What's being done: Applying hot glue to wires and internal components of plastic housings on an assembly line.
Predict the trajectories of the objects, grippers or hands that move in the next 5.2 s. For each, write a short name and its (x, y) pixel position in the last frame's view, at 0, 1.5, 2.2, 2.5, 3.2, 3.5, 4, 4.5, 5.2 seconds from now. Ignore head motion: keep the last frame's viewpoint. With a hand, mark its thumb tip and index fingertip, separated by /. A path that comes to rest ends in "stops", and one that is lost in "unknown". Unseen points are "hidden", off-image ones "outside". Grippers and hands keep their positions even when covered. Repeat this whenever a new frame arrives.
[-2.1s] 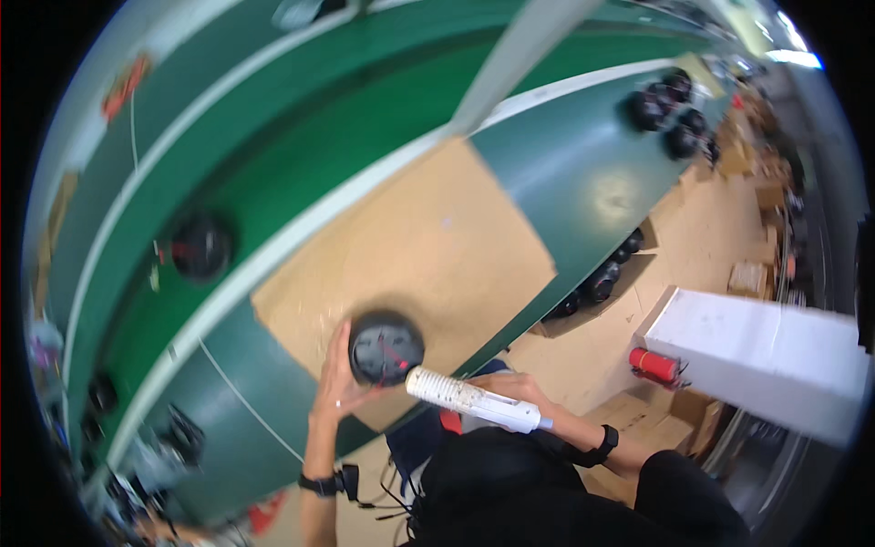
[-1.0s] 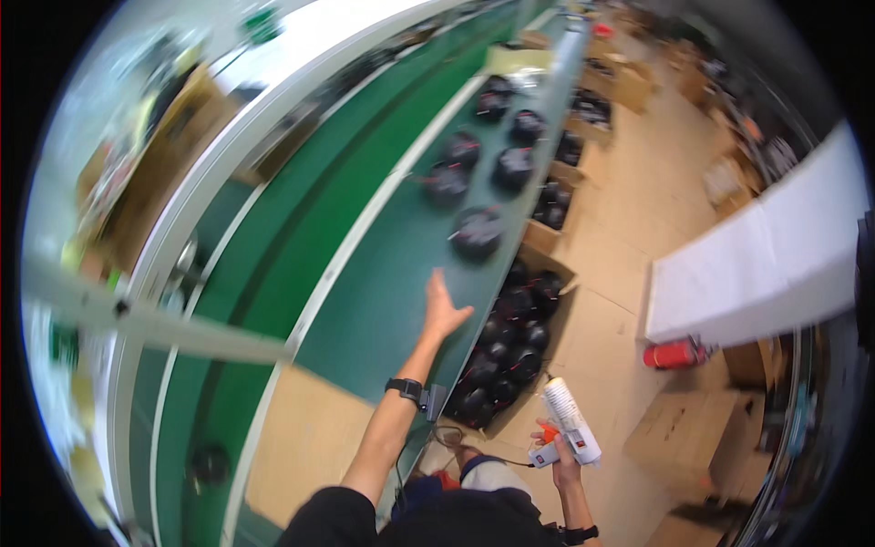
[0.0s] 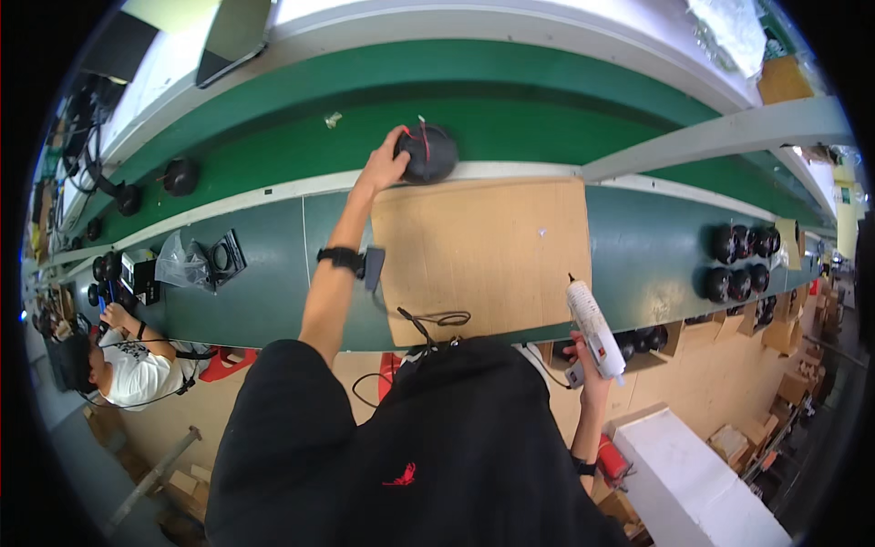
white hot glue gun: (595, 331) (521, 326) (510, 322) stops
round black housing with wires: (427, 153) (465, 279) (465, 278) (466, 278) (466, 275) stops
left hand: (405, 158)/(402, 130) (467, 267)/(467, 265) (470, 267)/(470, 266) (470, 267)/(470, 265) (470, 265)/(469, 263) (469, 264)/(469, 263) (459, 275)/(460, 272) (442, 298)/(450, 295) (441, 256)/(447, 252)
right hand: (580, 343)/(582, 331) (518, 339)/(522, 330) (513, 335)/(517, 331) (513, 332)/(519, 330) (514, 331)/(519, 327) (515, 329)/(519, 327) (514, 329)/(518, 327) stops

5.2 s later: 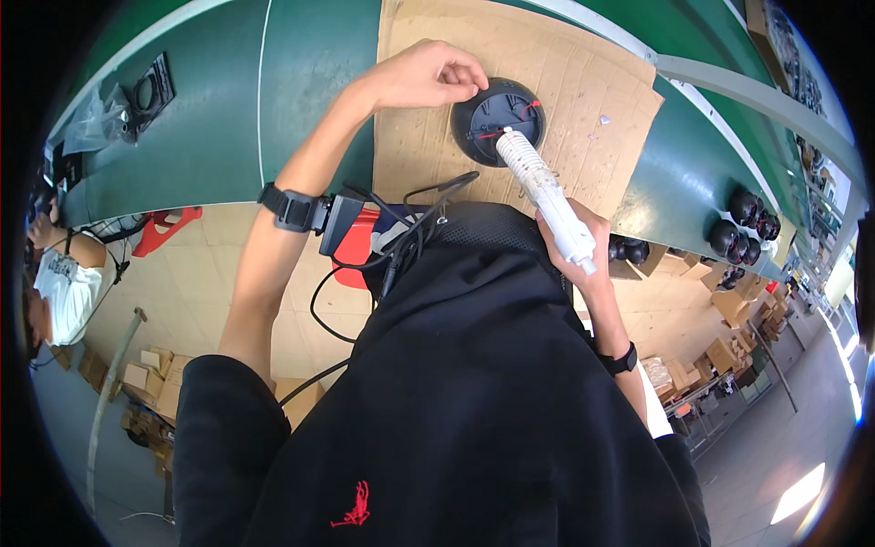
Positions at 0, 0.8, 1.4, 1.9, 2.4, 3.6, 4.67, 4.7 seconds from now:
white hot glue gun: (547, 198) (552, 207) (550, 203) (553, 201) (553, 200) (552, 198) (571, 178) (571, 178)
left hand: (472, 94)/(481, 90) (527, 119)/(534, 114) (554, 118)/(549, 115) (556, 117)/(550, 113) (556, 115)/(550, 112) (500, 120)/(509, 116) (473, 107)/(483, 73) (473, 105)/(482, 72)
right hand: (542, 214)/(547, 212) (547, 221)/(554, 211) (556, 222)/(564, 221) (558, 223)/(566, 222) (556, 220)/(569, 223) (555, 221)/(566, 223) (562, 196)/(560, 182) (560, 195)/(559, 180)

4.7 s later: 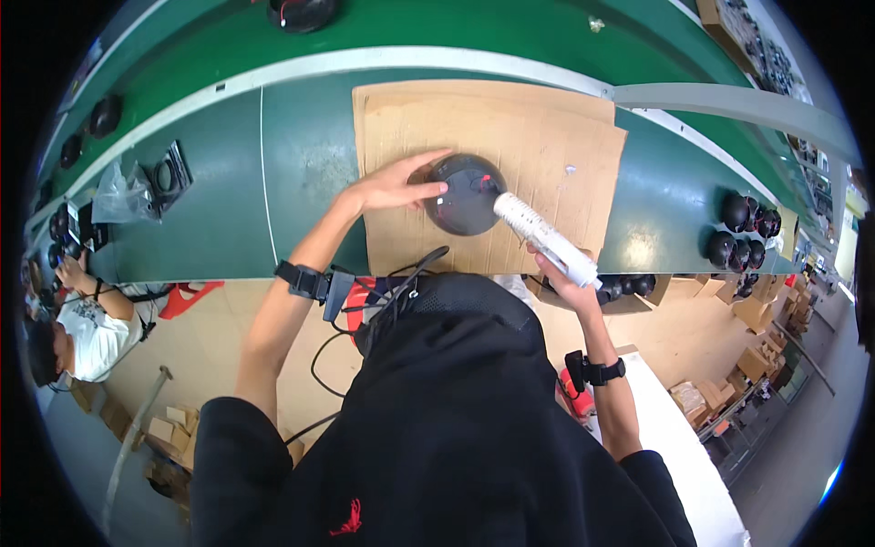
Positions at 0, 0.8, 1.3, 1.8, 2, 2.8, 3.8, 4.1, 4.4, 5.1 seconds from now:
white hot glue gun: (547, 239) (602, 281) (625, 324) (646, 300) (650, 308) (548, 280) (518, 275) stops
round black housing with wires: (463, 194) (580, 181) (718, 215) stops
round black housing with wires: (304, 10) (304, 10) (304, 10) (304, 10) (345, 10) (474, 221) stops
left hand: (446, 189)/(453, 152) (513, 150)/(529, 121) (667, 190)/(665, 171) (339, 23)/(310, 45) (340, 7)/(320, 10) (433, 245)/(460, 208) (509, 192)/(507, 194) (510, 192)/(507, 193) (511, 192)/(506, 194) (470, 202)/(474, 202)
right hand: (539, 257)/(537, 243) (589, 286)/(589, 266) (616, 329)/(615, 310) (632, 309)/(630, 291) (634, 319)/(632, 297) (540, 302)/(539, 288) (522, 298)/(529, 285) stops

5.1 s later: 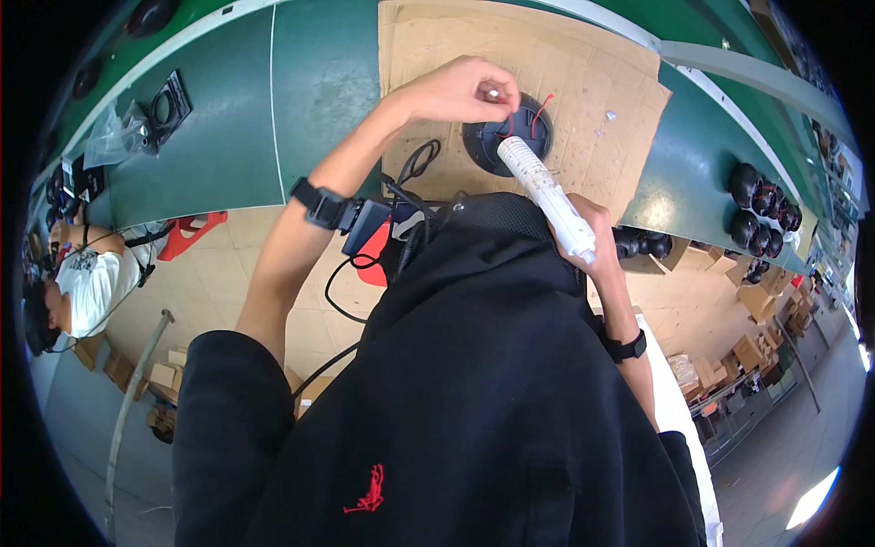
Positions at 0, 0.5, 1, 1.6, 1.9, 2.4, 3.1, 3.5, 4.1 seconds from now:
left hand: (503, 114)/(507, 114) (453, 147)/(462, 145) (470, 125)/(474, 124) (537, 103)/(528, 96) (535, 110)/(530, 104) (560, 121)/(553, 117) unknown
right hand: (550, 226)/(561, 216) (551, 214)/(560, 211) (549, 216)/(554, 207) (541, 215)/(546, 201) (543, 214)/(549, 200) (559, 231)/(569, 219) (558, 230)/(573, 228) stops

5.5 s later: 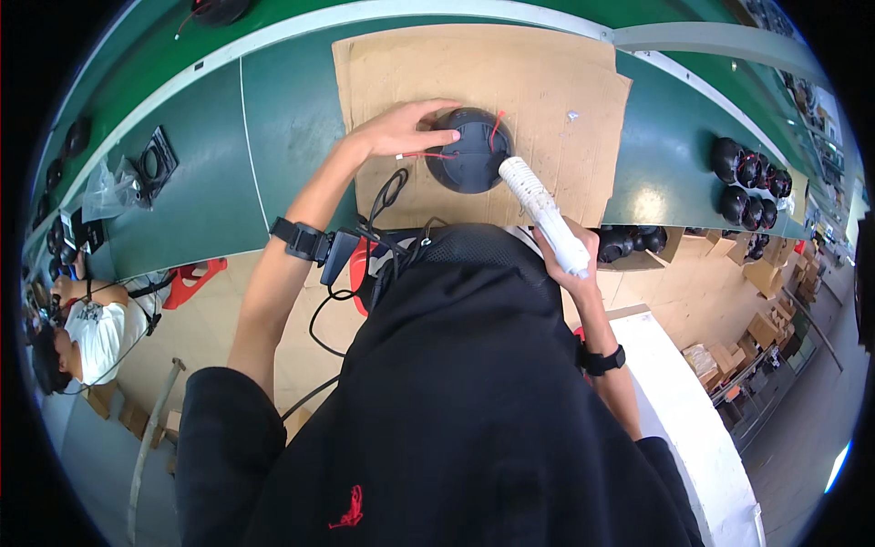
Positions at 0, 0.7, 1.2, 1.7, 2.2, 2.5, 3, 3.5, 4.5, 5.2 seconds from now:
white hot glue gun: (545, 216) (644, 233) (651, 265) (663, 221) (620, 235) (583, 208) (530, 207) (516, 195) stops
round black housing with wires: (468, 150) (635, 115) (707, 132) stops
round black housing with wires: (219, 7) (219, 7) (219, 7) (219, 7) outside (460, 125) (471, 133) (468, 132) (461, 132) (460, 133)
left hand: (456, 138)/(458, 107) (576, 88)/(580, 64) (648, 128)/(647, 116) (252, 16)/(249, 29) (307, 7)/outside (428, 133)/(426, 90) (454, 142)/(465, 128) (490, 118)/(491, 116) (483, 123)/(487, 120) (429, 175)/(439, 170)
right hand: (538, 232)/(542, 225) (636, 237)/(628, 215) (645, 266)/(638, 247) (650, 230)/(642, 214) (595, 251)/(601, 234) (567, 231)/(565, 210) (530, 228)/(534, 218) (522, 219)/(527, 207) (524, 224)/(532, 213) (520, 216)/(528, 210)

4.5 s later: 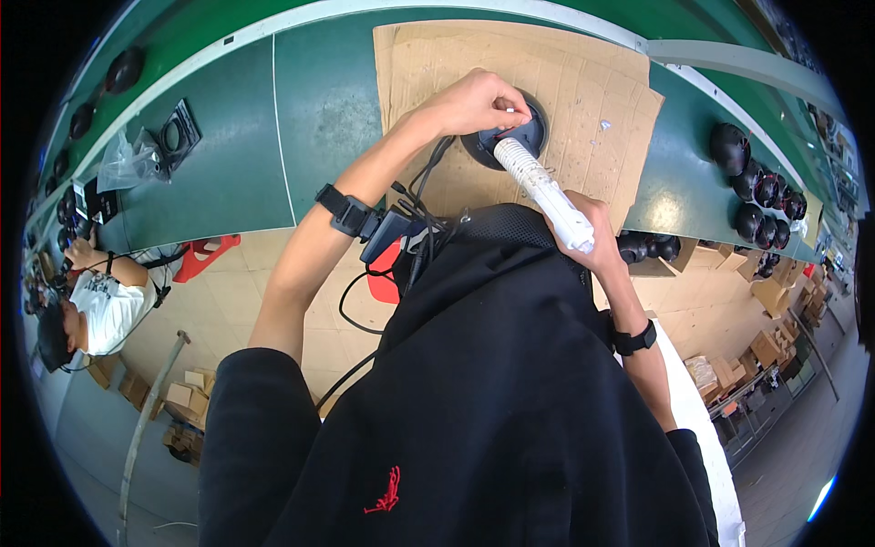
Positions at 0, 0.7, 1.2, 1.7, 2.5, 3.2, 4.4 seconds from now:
white hot glue gun: (545, 194) (543, 193) (549, 198) (558, 196) stops
left hand: (520, 121)/(524, 118) (465, 167)/(475, 163) (474, 149)/(483, 137) (518, 119)/(529, 116) (548, 113)/(545, 110) (554, 117)/(549, 116) (489, 129)/(504, 111)

